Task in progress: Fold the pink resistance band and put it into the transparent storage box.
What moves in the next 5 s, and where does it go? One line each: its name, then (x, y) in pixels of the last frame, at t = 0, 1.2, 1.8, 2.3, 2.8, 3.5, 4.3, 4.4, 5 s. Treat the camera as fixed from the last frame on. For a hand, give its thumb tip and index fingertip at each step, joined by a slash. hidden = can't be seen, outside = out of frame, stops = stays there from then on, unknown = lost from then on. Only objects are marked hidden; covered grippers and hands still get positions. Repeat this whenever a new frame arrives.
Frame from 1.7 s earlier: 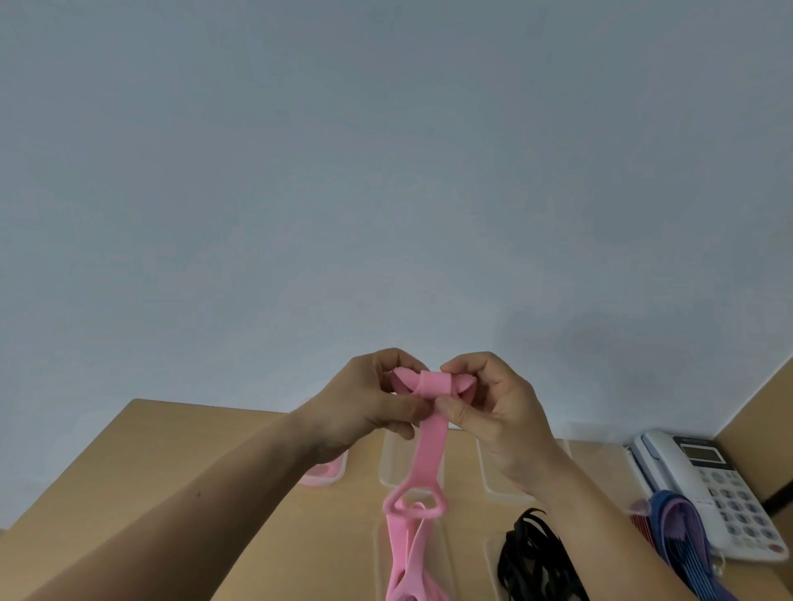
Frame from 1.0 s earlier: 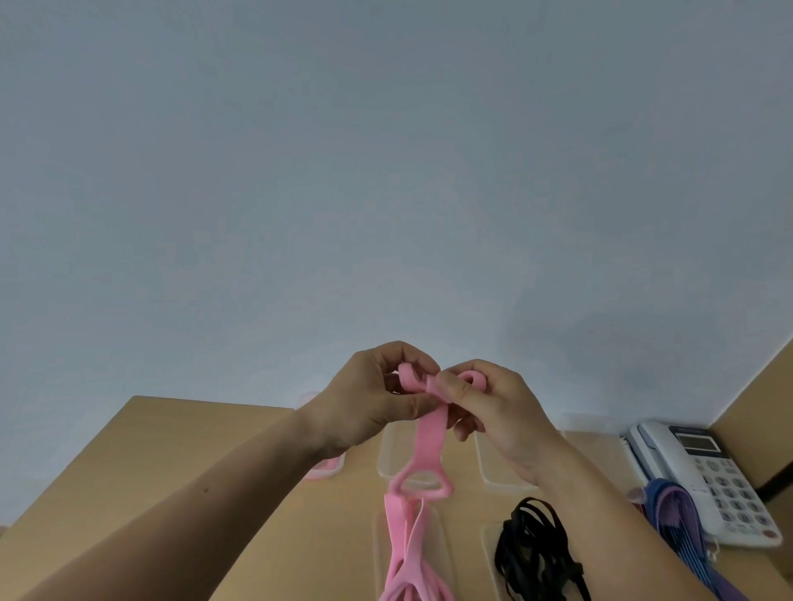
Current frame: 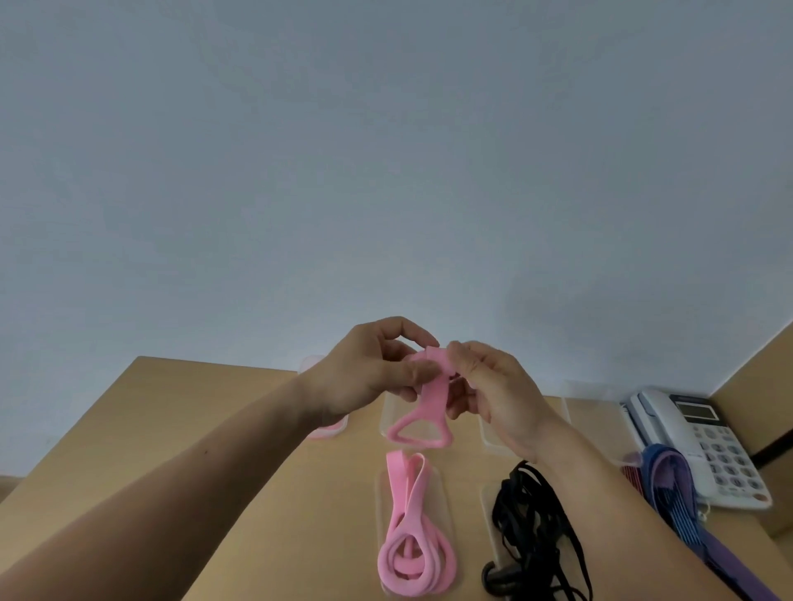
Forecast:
pink resistance band with ring handles: (431, 392) (431, 398) (442, 396) (430, 386) (438, 385) (440, 374) (442, 368) stops
left hand: (434, 370)/(432, 354) (431, 395)/(429, 369) (427, 390)/(431, 396) (428, 390)/(432, 361) (434, 398)/(435, 353) (426, 373)/(416, 363) (424, 370)/(415, 363) (422, 378)/(422, 365) (419, 365)/(428, 357)
right hand: (443, 348)/(434, 367) (432, 362)/(429, 378) (426, 400)/(438, 364) (439, 379)/(431, 359) (436, 375)/(432, 362) (437, 376)/(443, 355) (442, 363)/(439, 348) (445, 362)/(441, 348) (449, 357)/(444, 348)

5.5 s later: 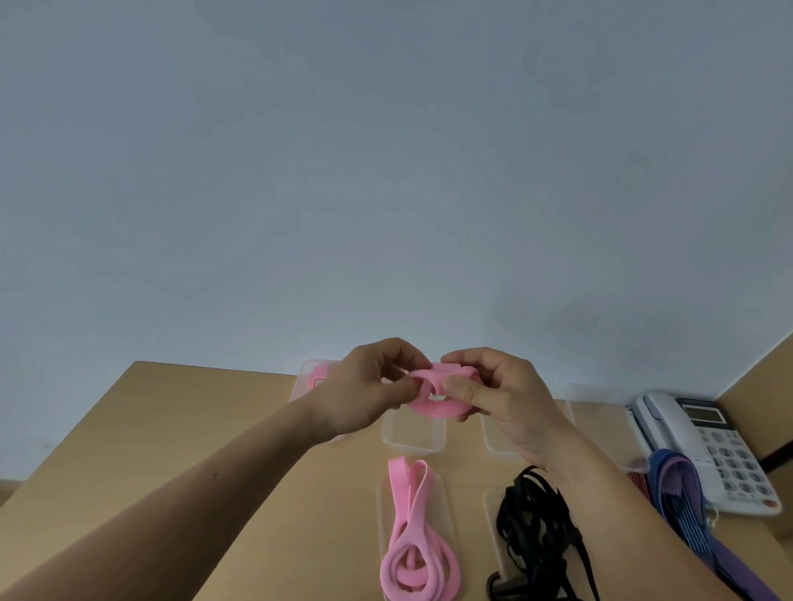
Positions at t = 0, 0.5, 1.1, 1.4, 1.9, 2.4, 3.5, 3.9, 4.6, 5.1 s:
pink resistance band with ring handles: (440, 388) (441, 381) (412, 373) (393, 370) (374, 377) (415, 397) (406, 402) (406, 398) (419, 395) (423, 392)
left hand: (417, 389)/(427, 373) (437, 362)/(442, 364) (400, 354)/(413, 363) (381, 354)/(395, 362) (362, 361)/(377, 369) (415, 375)/(410, 381) (388, 405)/(387, 397) (395, 399)/(386, 385) (406, 394)/(403, 393) (411, 388)/(412, 375)
right hand: (445, 385)/(441, 362) (444, 383)/(448, 350) (426, 371)/(440, 364) (410, 361)/(423, 357) (401, 368)/(400, 359) (402, 417)/(407, 378) (418, 397)/(417, 393) (430, 416)/(426, 399) (428, 415)/(431, 398) (427, 408)/(431, 390)

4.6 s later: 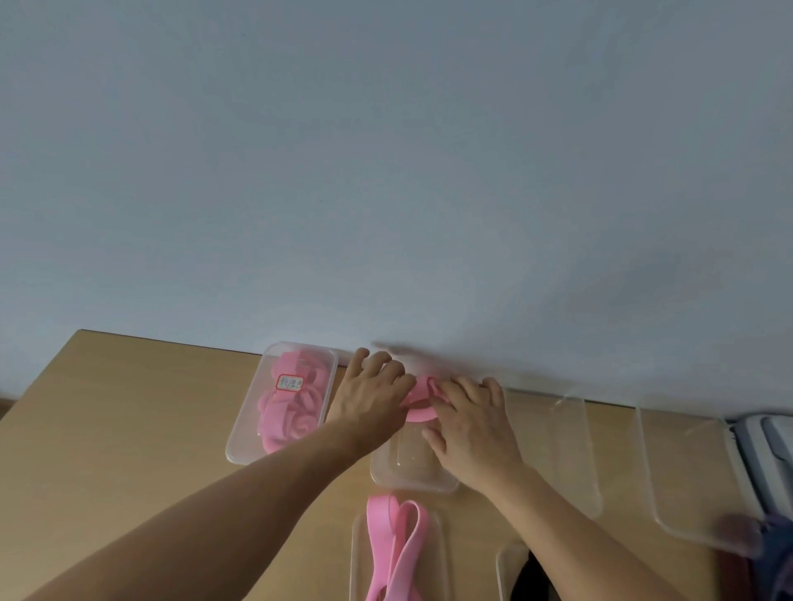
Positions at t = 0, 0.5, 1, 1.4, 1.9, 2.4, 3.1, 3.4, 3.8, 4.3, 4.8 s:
pink resistance band with ring handles: (421, 398) (424, 401) (400, 452) stops
pink resistance band with ring handles: (405, 551) (405, 551) (405, 551) (413, 567) (402, 558) (397, 563) (431, 593) (430, 572) (448, 583) (420, 544) (446, 506)
left hand: (401, 402)/(398, 397) (407, 399)/(411, 373) (367, 523)/(383, 489) (348, 600)/(373, 558) outside/(396, 531) (388, 548)/(431, 546) outside outside outside/(422, 589) (419, 568)/(430, 559) (407, 589)/(439, 472)
right hand: (430, 431)/(438, 402) (426, 430)/(435, 398) (400, 553)/(400, 558) outside outside outside outside outside outside (470, 590)/outside (472, 571)/(470, 585)

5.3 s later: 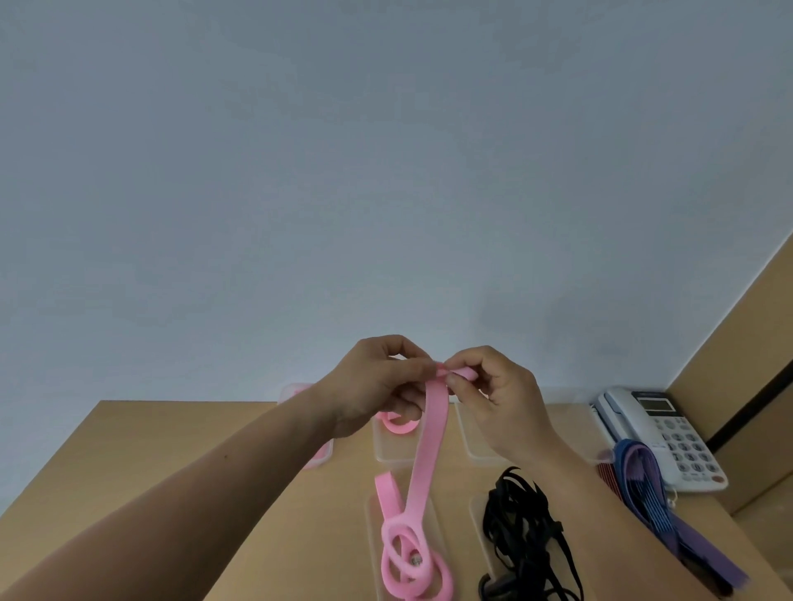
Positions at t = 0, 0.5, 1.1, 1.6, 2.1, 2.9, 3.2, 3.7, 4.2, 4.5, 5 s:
pink resistance band with ring handles: (426, 452) (426, 417) (437, 469) (425, 428) (435, 456) (437, 435) (433, 432) (449, 425) (442, 436) (437, 426) (442, 425)
left hand: (438, 369)/(427, 373) (431, 370)/(427, 365) (440, 388)/(433, 385) (432, 398)/(427, 377) (441, 386)/(432, 387) (436, 404)/(423, 406) (441, 390)/(429, 398) (439, 409)/(439, 380) (440, 391)/(435, 388) (433, 395)/(433, 380) (435, 418)/(436, 388)
right hand: (450, 376)/(445, 369) (448, 368)/(441, 365) (444, 385)/(444, 377) (435, 380)/(434, 381) (436, 391)/(434, 378) (438, 392)/(444, 374) (437, 404)/(444, 383) (452, 378)/(446, 389) (439, 397)/(444, 377) (447, 393)/(445, 376) (441, 388)/(448, 383)

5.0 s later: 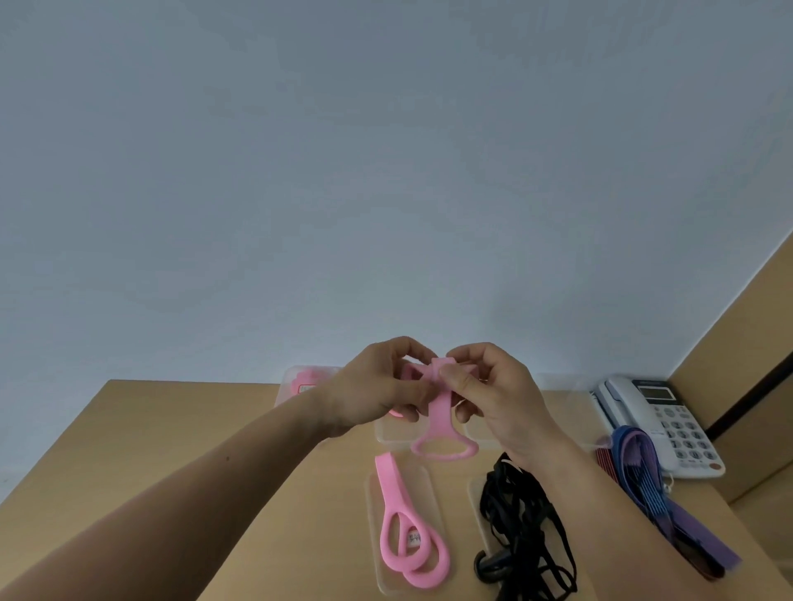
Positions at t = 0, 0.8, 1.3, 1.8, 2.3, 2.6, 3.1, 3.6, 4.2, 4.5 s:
pink resistance band with ring handles: (440, 403) (435, 405) (437, 405) (428, 393) (443, 377) (448, 381) (420, 372) (372, 373) (384, 381) (403, 389)
left hand: (432, 395)/(434, 368) (436, 395)/(433, 354) (432, 377)/(430, 385) (426, 396)/(431, 368) (421, 398)/(436, 368) (438, 387)/(432, 376) (418, 400)/(413, 378) (371, 386)/(335, 396) (372, 379)/(376, 372) (396, 380)/(399, 386)
right hand: (439, 367)/(446, 363) (435, 365)/(435, 386) (433, 392)/(440, 367) (431, 381)/(437, 363) (432, 395)/(446, 365) (434, 406)/(445, 371) (415, 377)/(421, 362) (367, 364)/(368, 368) (375, 391)/(388, 370) (400, 406)/(405, 376)

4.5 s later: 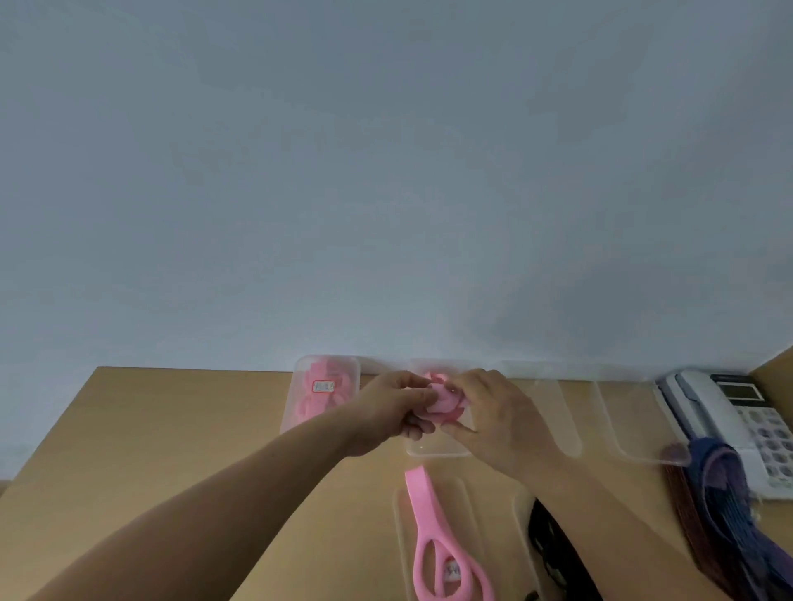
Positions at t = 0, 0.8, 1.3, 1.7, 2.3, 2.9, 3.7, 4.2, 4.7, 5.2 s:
pink resistance band with ring handles: (444, 401) (423, 409) (436, 415) (438, 410) (433, 428) stops
pink resistance band with ring handles: (434, 537) (434, 537) (434, 537) (434, 537) (434, 537) (434, 544) (472, 540) (500, 509) (479, 519) (506, 482)
left hand: (436, 395)/(439, 399) (410, 404)/(410, 389) (415, 429)/(420, 414) (426, 400)/(429, 381) (404, 489)/(414, 465) (410, 543)/(419, 496) (480, 409)/(503, 404) (516, 373)/(515, 417) (498, 411)/(502, 403) (514, 423)/(500, 417)
right hand: (442, 427)/(448, 389) (446, 429)/(446, 410) (444, 433)/(445, 408) (448, 409)/(449, 395) (444, 506)/(452, 497) (451, 575)/(464, 573) (545, 394)/(527, 413) (533, 390)/(547, 394) (549, 386)/(531, 411) (531, 406)/(540, 410)

